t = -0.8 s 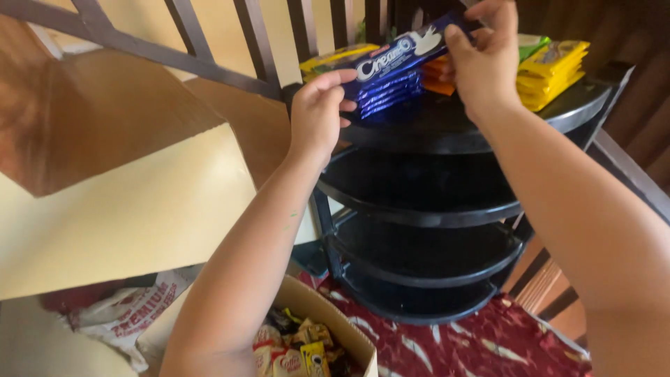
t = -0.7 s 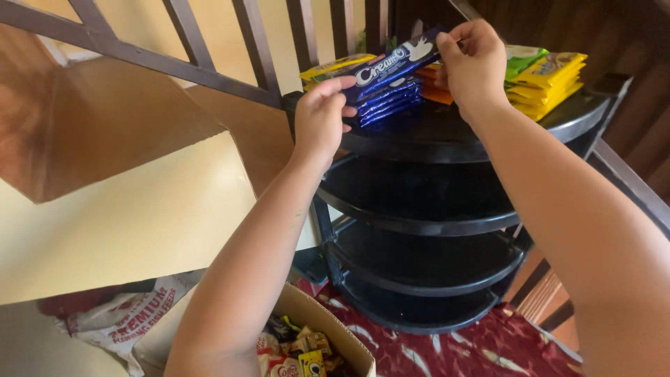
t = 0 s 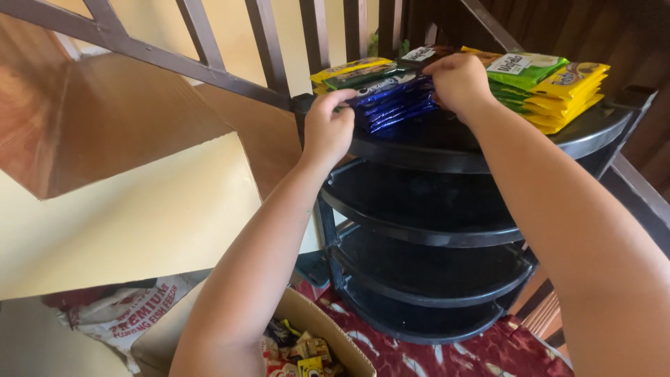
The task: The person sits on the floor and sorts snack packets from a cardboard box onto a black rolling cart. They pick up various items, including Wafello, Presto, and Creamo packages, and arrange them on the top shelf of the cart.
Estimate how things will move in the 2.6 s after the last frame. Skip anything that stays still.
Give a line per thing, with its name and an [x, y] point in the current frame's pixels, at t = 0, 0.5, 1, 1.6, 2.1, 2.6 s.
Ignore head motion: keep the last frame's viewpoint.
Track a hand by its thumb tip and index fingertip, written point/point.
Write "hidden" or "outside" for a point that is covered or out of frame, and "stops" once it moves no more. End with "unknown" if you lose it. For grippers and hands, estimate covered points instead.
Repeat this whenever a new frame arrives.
blue Cream-O packet: [385, 86] [391, 91] [391, 86] [391, 86] [370, 97] hidden
left hand: [348, 109]/[356, 93] [357, 127]/[358, 93] [372, 130]/[379, 95] [372, 129]/[375, 99] [347, 152]/[346, 114] [321, 241]/[318, 208]
right hand: [436, 68]/[425, 70] [437, 96]/[425, 78] [425, 91]/[407, 82] [425, 106]/[414, 104] [414, 119]/[396, 110] [361, 221]/[347, 213]

